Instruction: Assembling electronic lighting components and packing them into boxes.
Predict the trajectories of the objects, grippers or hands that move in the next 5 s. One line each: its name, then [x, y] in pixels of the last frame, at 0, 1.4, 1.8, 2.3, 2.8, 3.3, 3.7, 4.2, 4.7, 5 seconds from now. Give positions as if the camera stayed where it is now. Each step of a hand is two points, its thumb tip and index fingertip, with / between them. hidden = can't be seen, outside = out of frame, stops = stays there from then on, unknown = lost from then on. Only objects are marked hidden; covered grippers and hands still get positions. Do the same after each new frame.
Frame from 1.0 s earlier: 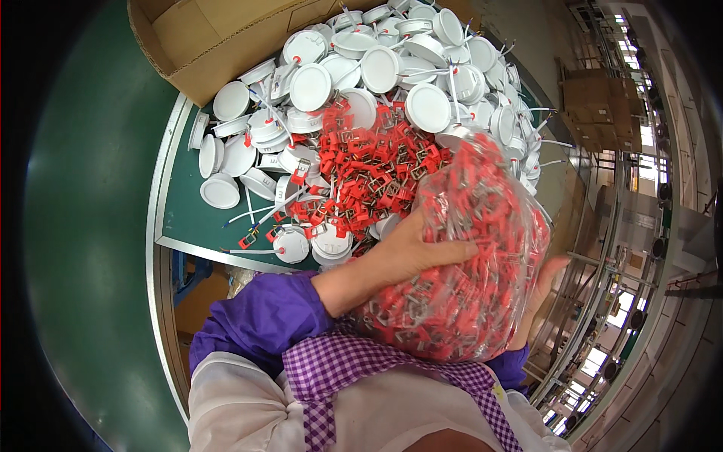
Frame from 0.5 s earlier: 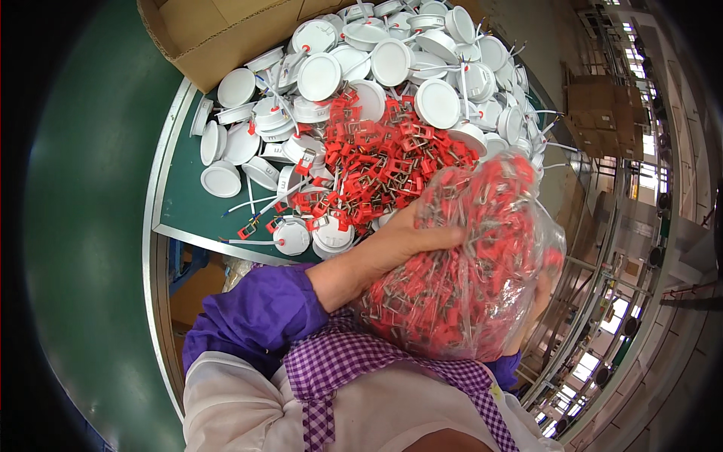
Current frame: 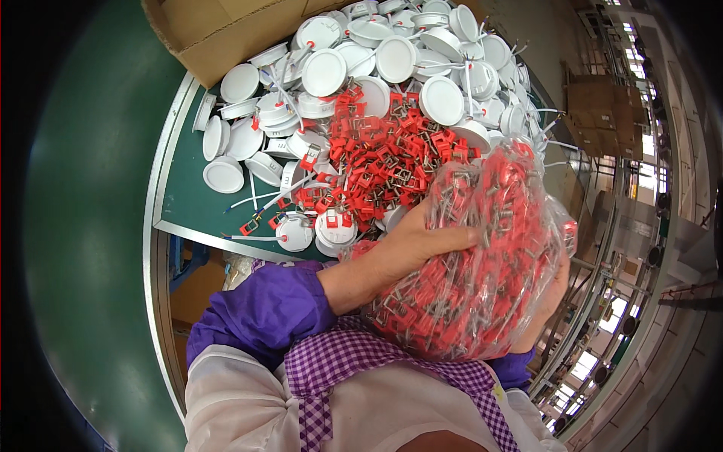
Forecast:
clear plastic bag of red clips: [472, 260] [499, 258] [503, 263] [514, 273] [503, 292] [515, 315] [546, 313] [539, 320] [507, 305] [513, 305]
left hand: [469, 227]/[473, 201] [465, 204]/[500, 212] [469, 199]/[500, 212] [478, 216]/[498, 225] [509, 230]/[524, 242] [549, 271]/[547, 279] [614, 294]/[602, 292] [593, 311]/[583, 310] [549, 287]/[542, 291] [548, 277]/[542, 281]
right hand: [557, 246]/[542, 221] [578, 226]/[565, 207] [581, 245]/[572, 227] [586, 266]/[584, 251] [575, 307]/[572, 292] [565, 336]/[568, 320] [576, 363]/[583, 348] [554, 362]/[565, 355] [507, 324]/[516, 323] [509, 335]/[519, 339]

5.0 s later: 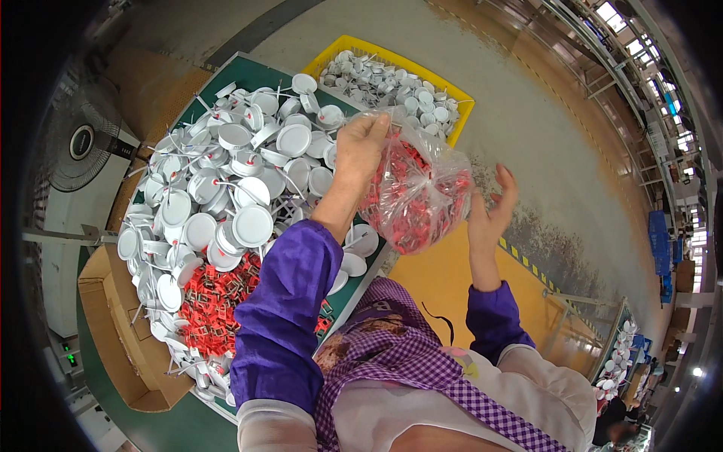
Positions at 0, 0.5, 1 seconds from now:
clear plastic bag of red clips: [412, 184] [402, 193] [428, 179]
left hand: [385, 117]/[393, 123] [389, 138]/[393, 140] [361, 171]/[371, 150]
right hand: [471, 189]/[486, 171] [418, 205]/[429, 201] [488, 189]/[502, 187]

